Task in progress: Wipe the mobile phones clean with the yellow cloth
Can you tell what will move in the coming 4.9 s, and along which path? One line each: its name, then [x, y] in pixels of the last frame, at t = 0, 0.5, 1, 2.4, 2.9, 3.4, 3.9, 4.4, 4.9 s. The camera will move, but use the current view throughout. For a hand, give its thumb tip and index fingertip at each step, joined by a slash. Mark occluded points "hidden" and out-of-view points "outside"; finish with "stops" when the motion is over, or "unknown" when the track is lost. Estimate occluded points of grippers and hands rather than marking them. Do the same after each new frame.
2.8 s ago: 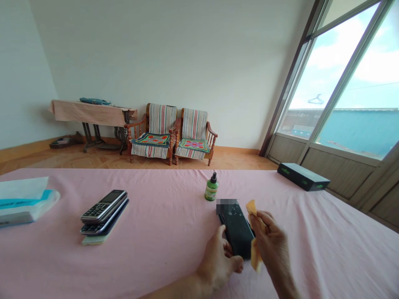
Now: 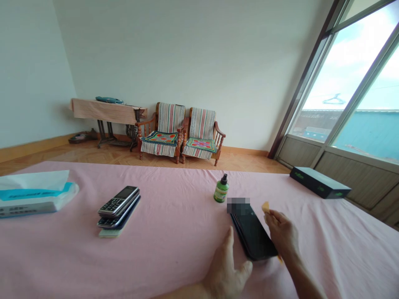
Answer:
yellow cloth: [267, 210] [196, 222] [196, 223] [196, 221] [196, 232] [190, 219] [202, 241] [188, 240] [180, 248]
silver and black keypad phone: [119, 200] [119, 200] [119, 201] [190, 236] [191, 247] stops
left hand: [246, 267]/[229, 229] [160, 216]/[167, 199] [122, 201]/[118, 190] unknown
right hand: [264, 212]/[263, 214] [200, 225]/[198, 238] [197, 226]/[198, 239] [198, 224]/[197, 236] [199, 243]/[194, 252] [193, 229]/[186, 235] [195, 228]/[192, 236] [190, 251]/[182, 254] [185, 254]/[177, 260]

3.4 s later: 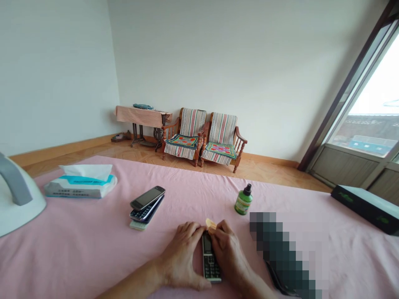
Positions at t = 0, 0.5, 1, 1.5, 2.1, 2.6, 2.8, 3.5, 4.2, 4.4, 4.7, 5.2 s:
yellow cloth: [211, 225] [223, 252] [209, 247] [200, 253] [206, 230] [204, 234] [203, 250] [206, 233] [205, 236] [205, 232] [202, 233] [207, 230]
left hand: [209, 291]/[210, 234] [207, 290]/[209, 238] [206, 290]/[208, 232] [202, 286]/[208, 235] [206, 289]/[206, 236] [203, 285]/[207, 238] [202, 282]/[209, 233] [201, 290]/[208, 232] [202, 290]/[208, 232] [204, 288]/[208, 232] [202, 289]/[207, 230] [206, 290]/[207, 230]
right hand: [213, 237]/[206, 241] [216, 236]/[213, 244] [210, 260]/[202, 261] [205, 261]/[197, 266] [209, 244]/[199, 246] [210, 252]/[201, 254] [208, 263]/[202, 267] [211, 249]/[202, 254] [211, 249]/[199, 250] [211, 246]/[199, 248] [209, 246]/[199, 246] [212, 239]/[200, 240]

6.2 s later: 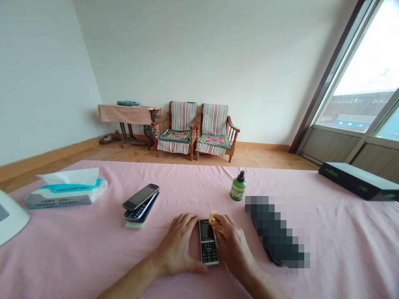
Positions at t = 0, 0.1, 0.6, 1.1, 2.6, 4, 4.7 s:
yellow cloth: [214, 220] [209, 221] [209, 233] [214, 236] [210, 229] [205, 242] [204, 246]
left hand: [206, 271]/[203, 219] [208, 269]/[202, 217] [208, 258]/[211, 227] [209, 271]/[206, 220] [209, 271]/[206, 220] [206, 269]/[207, 221] [205, 267]/[206, 221]
right hand: [217, 230]/[210, 225] [218, 232]/[210, 230] [217, 236]/[204, 221] [219, 233]/[210, 241] [220, 234]/[209, 239] [218, 245]/[210, 256] [218, 251]/[209, 260]

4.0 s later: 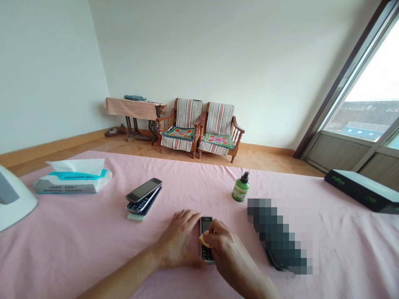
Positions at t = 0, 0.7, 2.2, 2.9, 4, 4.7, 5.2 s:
yellow cloth: [205, 239] [204, 243] [205, 225] [207, 239] [202, 243] stops
right hand: [218, 244]/[209, 253] [218, 249]/[209, 258] [209, 234]/[204, 240] [219, 244]/[208, 250] [215, 244]/[204, 248] stops

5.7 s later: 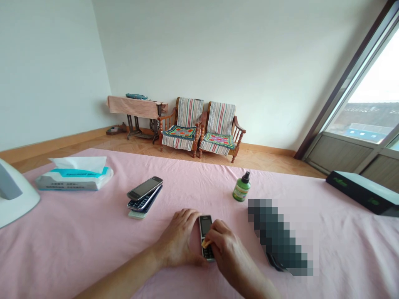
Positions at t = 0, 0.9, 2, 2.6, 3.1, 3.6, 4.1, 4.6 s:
yellow cloth: [206, 243] [210, 246] [215, 249] [207, 250] [213, 248] [206, 249] [208, 235] [209, 244]
right hand: [217, 243]/[207, 252] [221, 246]/[210, 253] [224, 251]/[215, 259] [217, 253]/[207, 258] [219, 253]/[209, 258] [220, 252]/[210, 257] [218, 239]/[208, 242] [219, 248]/[209, 259]

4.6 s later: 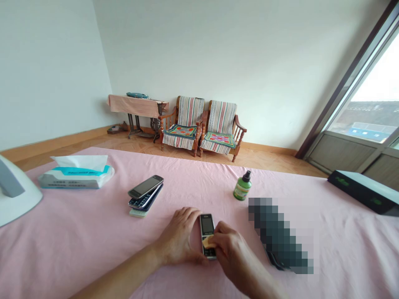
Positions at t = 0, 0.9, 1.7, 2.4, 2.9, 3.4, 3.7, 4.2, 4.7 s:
yellow cloth: [209, 242] [206, 244] [215, 248] [212, 247] [203, 249] [219, 239] [208, 246] [223, 240] [210, 249]
right hand: [219, 246]/[209, 256] [219, 251]/[201, 256] [224, 254]/[217, 264] [221, 254]/[215, 262] [216, 255]/[210, 265] [229, 242]/[221, 249] [218, 251]/[209, 259] [232, 245]/[224, 252] [222, 254]/[212, 260]

